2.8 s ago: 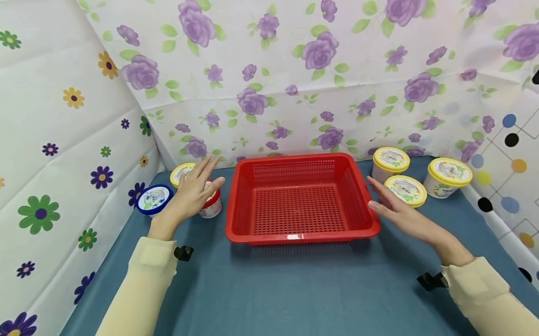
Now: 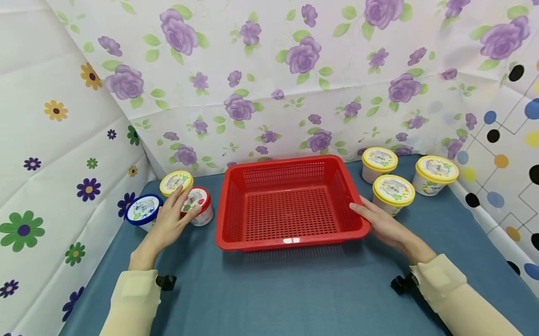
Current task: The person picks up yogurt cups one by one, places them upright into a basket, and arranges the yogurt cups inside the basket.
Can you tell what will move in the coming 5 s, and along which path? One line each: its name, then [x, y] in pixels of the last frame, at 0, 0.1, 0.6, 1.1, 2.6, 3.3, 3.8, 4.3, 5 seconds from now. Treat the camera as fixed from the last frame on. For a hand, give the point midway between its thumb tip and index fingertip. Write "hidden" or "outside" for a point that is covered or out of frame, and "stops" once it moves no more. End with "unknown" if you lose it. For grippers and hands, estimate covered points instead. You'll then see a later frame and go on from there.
red-lidded yogurt cup: [198, 206] [198, 206] [198, 206] [198, 206] [198, 206] [199, 206] [197, 203] [196, 201] [192, 192]

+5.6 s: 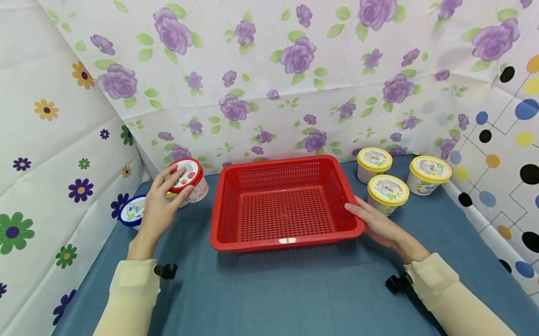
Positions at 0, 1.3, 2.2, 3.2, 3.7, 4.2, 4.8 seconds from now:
red-lidded yogurt cup: [189, 180] [204, 165] [219, 155] [228, 150] [239, 149] [243, 155] [248, 163]
left hand: [188, 177] [202, 164] [219, 153] [226, 147] [238, 143] [244, 148] [248, 155]

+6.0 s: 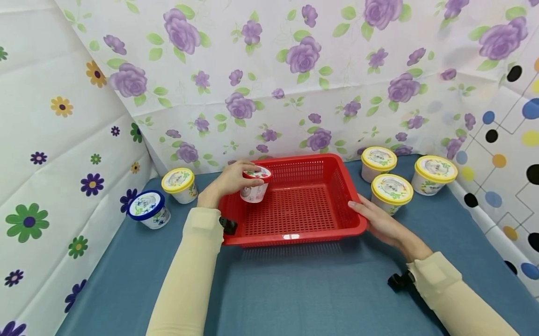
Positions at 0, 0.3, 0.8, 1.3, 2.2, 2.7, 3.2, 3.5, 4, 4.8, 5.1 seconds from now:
left hand: [259, 176] [262, 179] [261, 184] [255, 186] [253, 186] [253, 187] [253, 187] [254, 181] [252, 177] [242, 171] [242, 172]

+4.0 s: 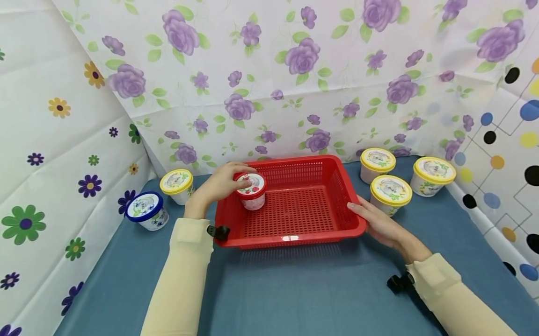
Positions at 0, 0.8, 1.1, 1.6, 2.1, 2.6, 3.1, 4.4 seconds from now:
left hand: [251, 178] [241, 173] [241, 173] [238, 173] [228, 175] [218, 178] [205, 180] [179, 186]

